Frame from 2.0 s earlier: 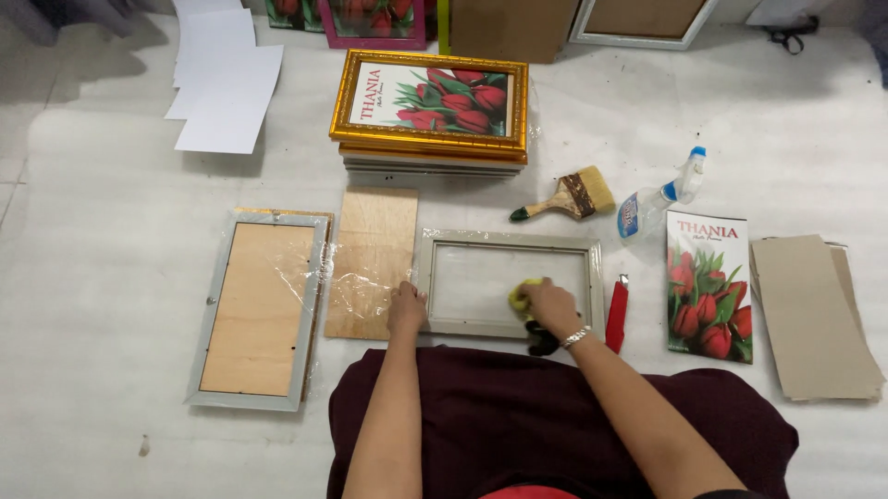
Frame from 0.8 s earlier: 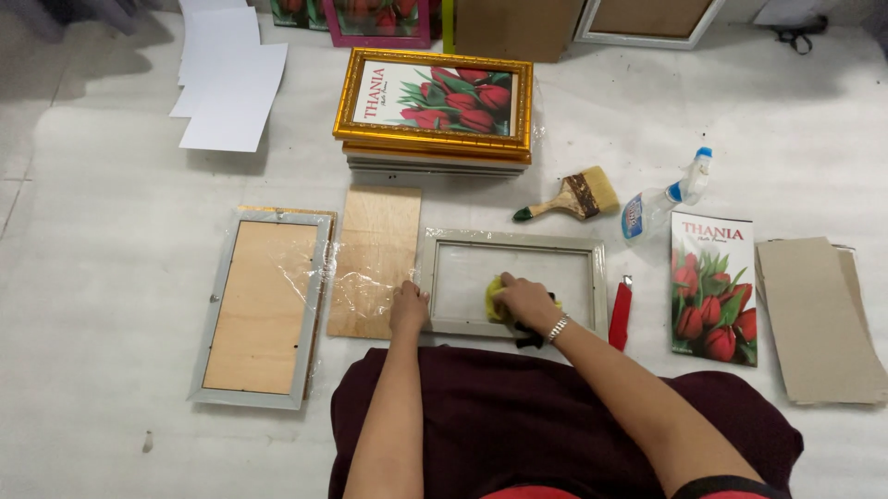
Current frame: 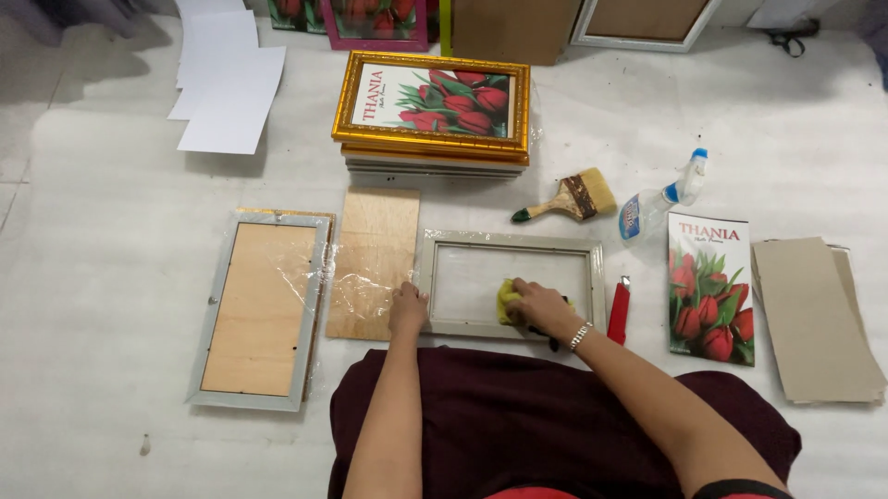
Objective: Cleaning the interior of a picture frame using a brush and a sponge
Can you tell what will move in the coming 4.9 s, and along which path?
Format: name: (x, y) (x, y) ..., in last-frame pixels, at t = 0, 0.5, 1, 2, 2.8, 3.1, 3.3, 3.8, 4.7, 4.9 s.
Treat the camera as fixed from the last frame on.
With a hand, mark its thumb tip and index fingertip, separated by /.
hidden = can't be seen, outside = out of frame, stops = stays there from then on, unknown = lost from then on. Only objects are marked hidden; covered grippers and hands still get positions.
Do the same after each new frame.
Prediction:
yellow sponge cloth with black strap: (512, 302) (440, 301) (546, 307) (439, 299) (578, 304) (516, 293) (464, 285) (487, 284) (477, 273) (443, 271)
right hand: (514, 313)/(511, 311) (445, 312)/(442, 309) (551, 321)/(549, 318) (441, 312)/(441, 307) (582, 312)/(580, 313) (521, 304)/(515, 301) (467, 294)/(462, 292) (488, 296)/(487, 294) (480, 281)/(474, 280) (442, 282)/(438, 281)

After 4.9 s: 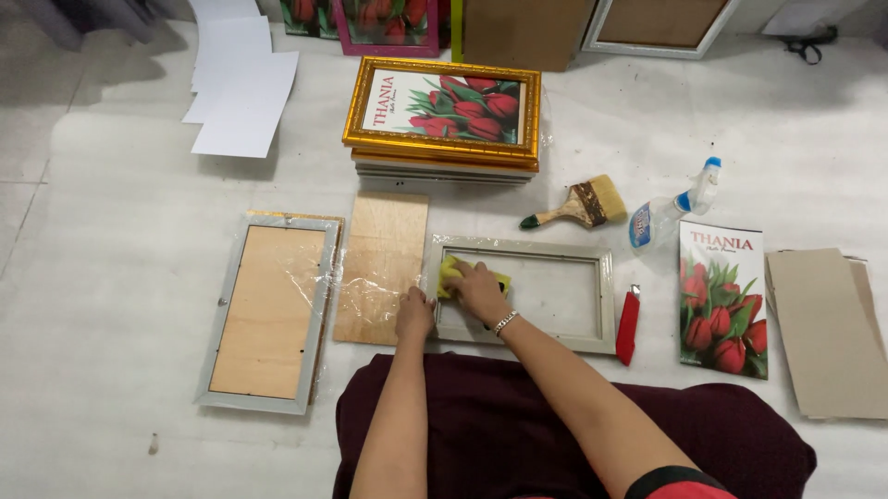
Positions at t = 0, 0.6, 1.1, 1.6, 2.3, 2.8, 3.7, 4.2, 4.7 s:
yellow sponge cloth with black strap: (454, 277) (559, 280) (525, 278) (451, 272) (552, 277) (563, 279) (476, 272) (585, 280) (488, 281)
right hand: (452, 288)/(449, 287) (571, 293)/(559, 288) (537, 296)/(525, 275) (459, 269)/(443, 259) (560, 281)/(548, 264) (570, 281)/(566, 268) (485, 276)/(476, 272) (596, 291)/(588, 279) (494, 288)/(485, 281)

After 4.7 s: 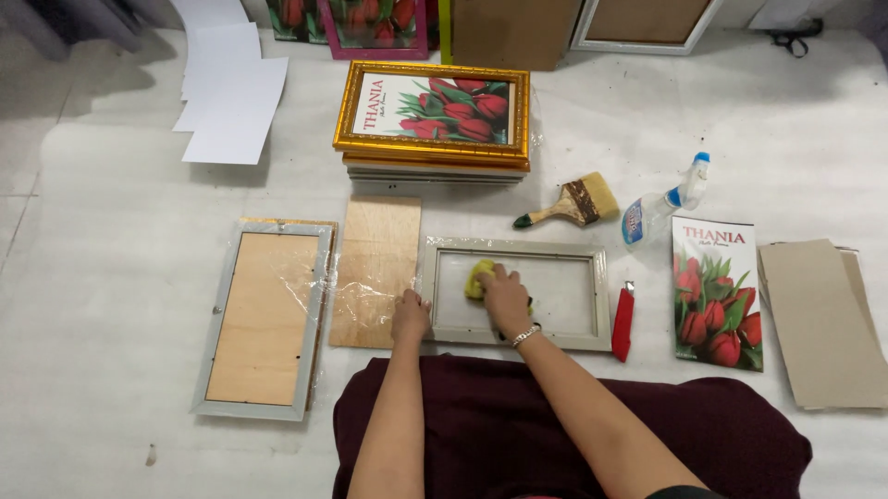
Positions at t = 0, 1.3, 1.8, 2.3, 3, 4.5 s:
yellow sponge cloth with black strap: (481, 280) (496, 297) (482, 307) (575, 313) (449, 308) (446, 306)
right hand: (487, 287)/(478, 280) (502, 303)/(494, 302) (489, 308)/(482, 308) (585, 309)/(570, 306) (459, 313)/(450, 309) (447, 309)/(441, 310)

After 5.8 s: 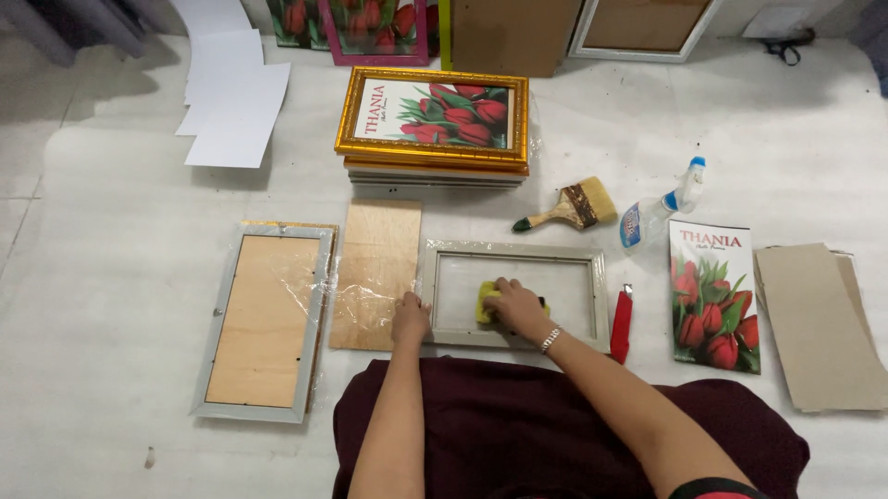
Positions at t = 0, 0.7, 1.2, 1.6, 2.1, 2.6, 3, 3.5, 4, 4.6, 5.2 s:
yellow sponge cloth with black strap: (490, 302) (534, 300) (549, 292) (447, 286) (534, 287) (517, 281) (443, 271) (461, 271) (544, 275) (556, 277) (442, 276)
right hand: (492, 306)/(487, 305) (546, 306)/(534, 305) (554, 298)/(546, 293) (455, 290)/(446, 287) (544, 294)/(533, 289) (524, 291)/(514, 283) (450, 271)/(439, 266) (468, 269)/(456, 264) (559, 282)/(542, 268) (563, 284)/(556, 269) (444, 277)/(435, 269)

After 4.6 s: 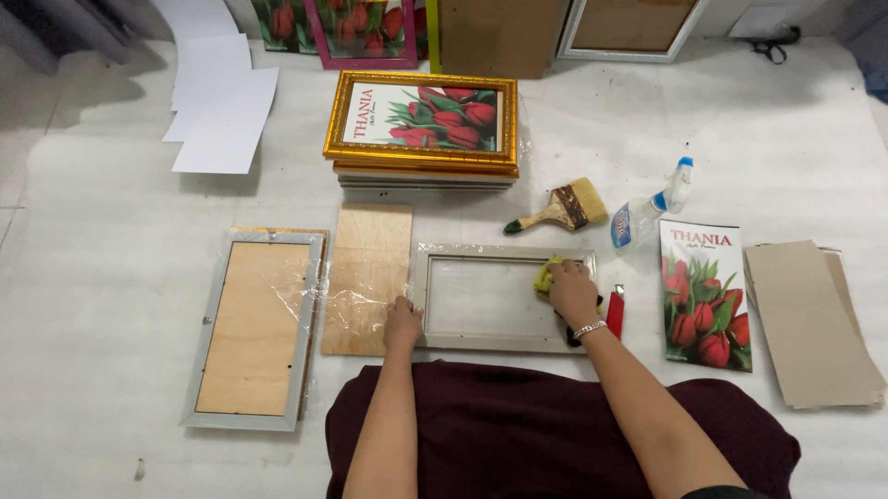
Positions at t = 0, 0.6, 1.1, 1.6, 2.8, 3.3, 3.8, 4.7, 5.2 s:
yellow sponge cloth with black strap: (549, 277) (436, 279) (512, 279) (546, 282) (571, 305) (468, 302) (481, 313) (454, 312) (482, 315)
right hand: (557, 285)/(550, 269) (438, 279)/(429, 271) (523, 289)/(510, 273) (555, 291)/(547, 274) (581, 307)/(572, 303) (472, 307)/(467, 301) (490, 318)/(482, 317) (460, 323)/(454, 311) (489, 319)/(483, 321)

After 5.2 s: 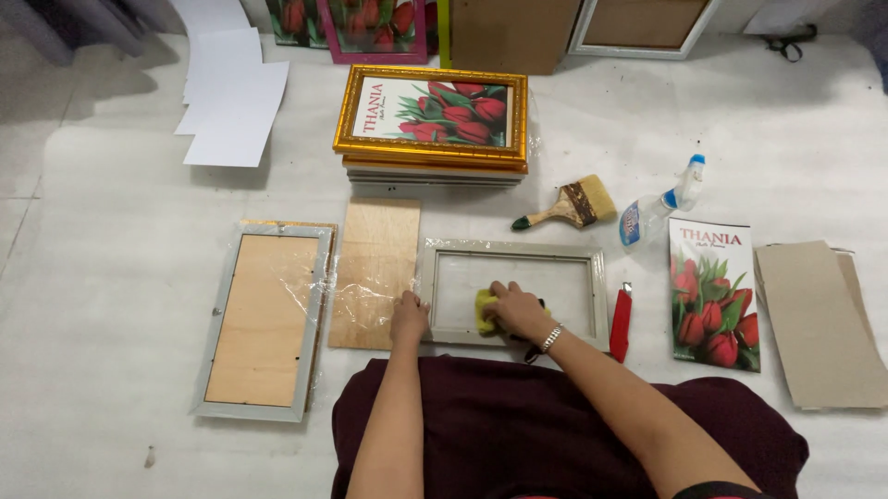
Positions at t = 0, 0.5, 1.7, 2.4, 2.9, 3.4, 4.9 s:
yellow sponge cloth with black strap: (487, 310) (577, 321) (546, 306) (515, 320) (508, 275) (487, 318) (465, 267)
right hand: (494, 314)/(488, 316) (585, 323)/(572, 318) (551, 309)/(546, 303) (519, 329)/(513, 317) (513, 280)/(510, 270) (491, 326)/(485, 315) (470, 270)/(465, 258)

